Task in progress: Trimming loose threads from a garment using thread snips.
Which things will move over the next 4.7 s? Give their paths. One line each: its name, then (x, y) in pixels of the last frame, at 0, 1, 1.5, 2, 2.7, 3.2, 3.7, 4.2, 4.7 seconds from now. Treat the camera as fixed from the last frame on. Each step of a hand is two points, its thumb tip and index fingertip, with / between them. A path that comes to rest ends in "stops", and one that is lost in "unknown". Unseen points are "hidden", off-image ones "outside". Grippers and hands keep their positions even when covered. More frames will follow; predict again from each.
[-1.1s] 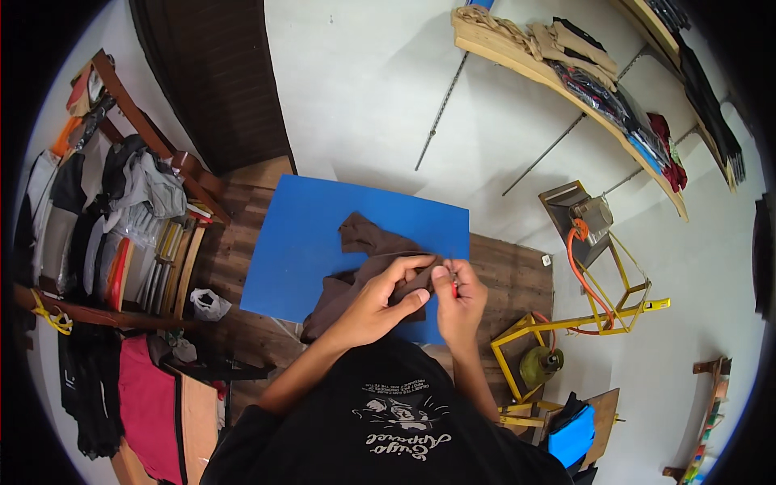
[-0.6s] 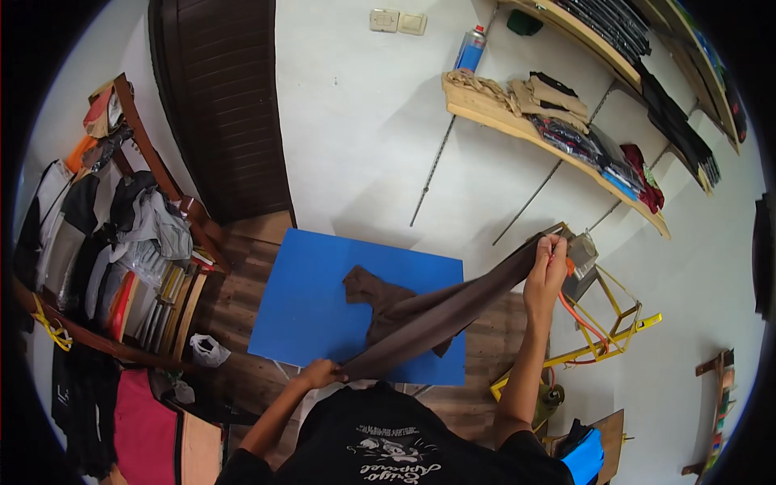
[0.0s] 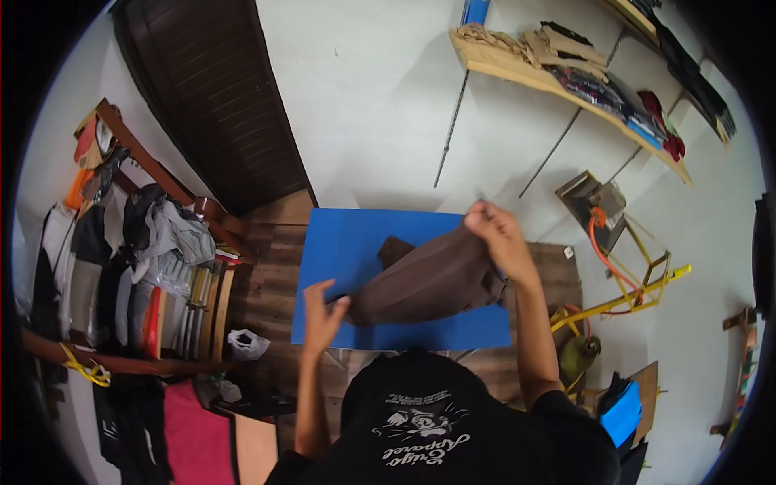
dark brown garment: (427, 279) (401, 251) (411, 250) (415, 254) (423, 256) (431, 262) (423, 265) (418, 263) (418, 257)
red-handled thread snips: (486, 211) (405, 279) (416, 278) (432, 268) (420, 285) (420, 294) (410, 300) (410, 294) (415, 289)
left hand: (343, 302)/(331, 283) (373, 239)/(401, 255) (377, 238)/(410, 258) (380, 243)/(411, 260) (382, 248)/(407, 266) (385, 253)/(406, 272) (378, 258)/(393, 286) (374, 253)/(391, 279) (376, 246)/(396, 269)
right hand: (474, 216)/(474, 223) (389, 284)/(413, 277) (399, 283)/(420, 286) (413, 278)/(432, 283) (403, 293)/(424, 296) (406, 300)/(426, 305) (396, 309)/(423, 316) (396, 299)/(417, 305) (402, 298)/(425, 299)

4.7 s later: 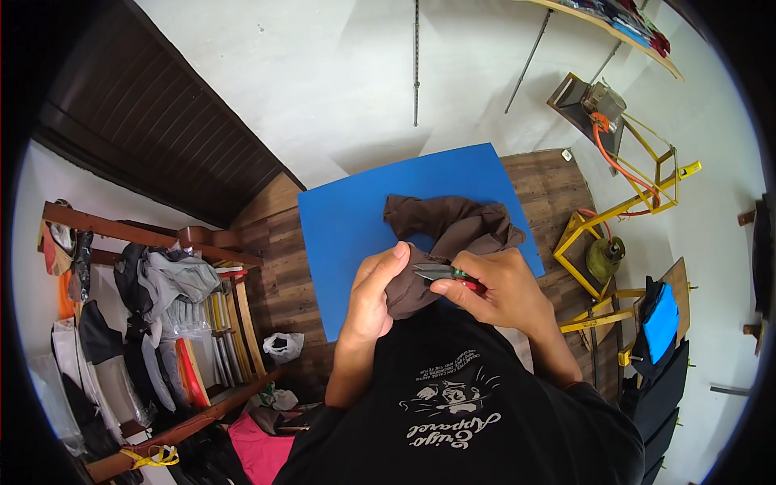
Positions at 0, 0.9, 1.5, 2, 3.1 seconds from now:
red-handled thread snips: (451, 274) (454, 278) (441, 289) (480, 231) (450, 273)
left hand: (392, 242)/(424, 260) (401, 230)/(443, 242) (396, 224)/(437, 231) (415, 235)/(443, 245) (392, 249)/(435, 253)
right hand: (441, 290)/(465, 282) (437, 296)/(461, 280) (432, 307)/(459, 293) (452, 237)/(461, 243) (432, 286)/(463, 281)

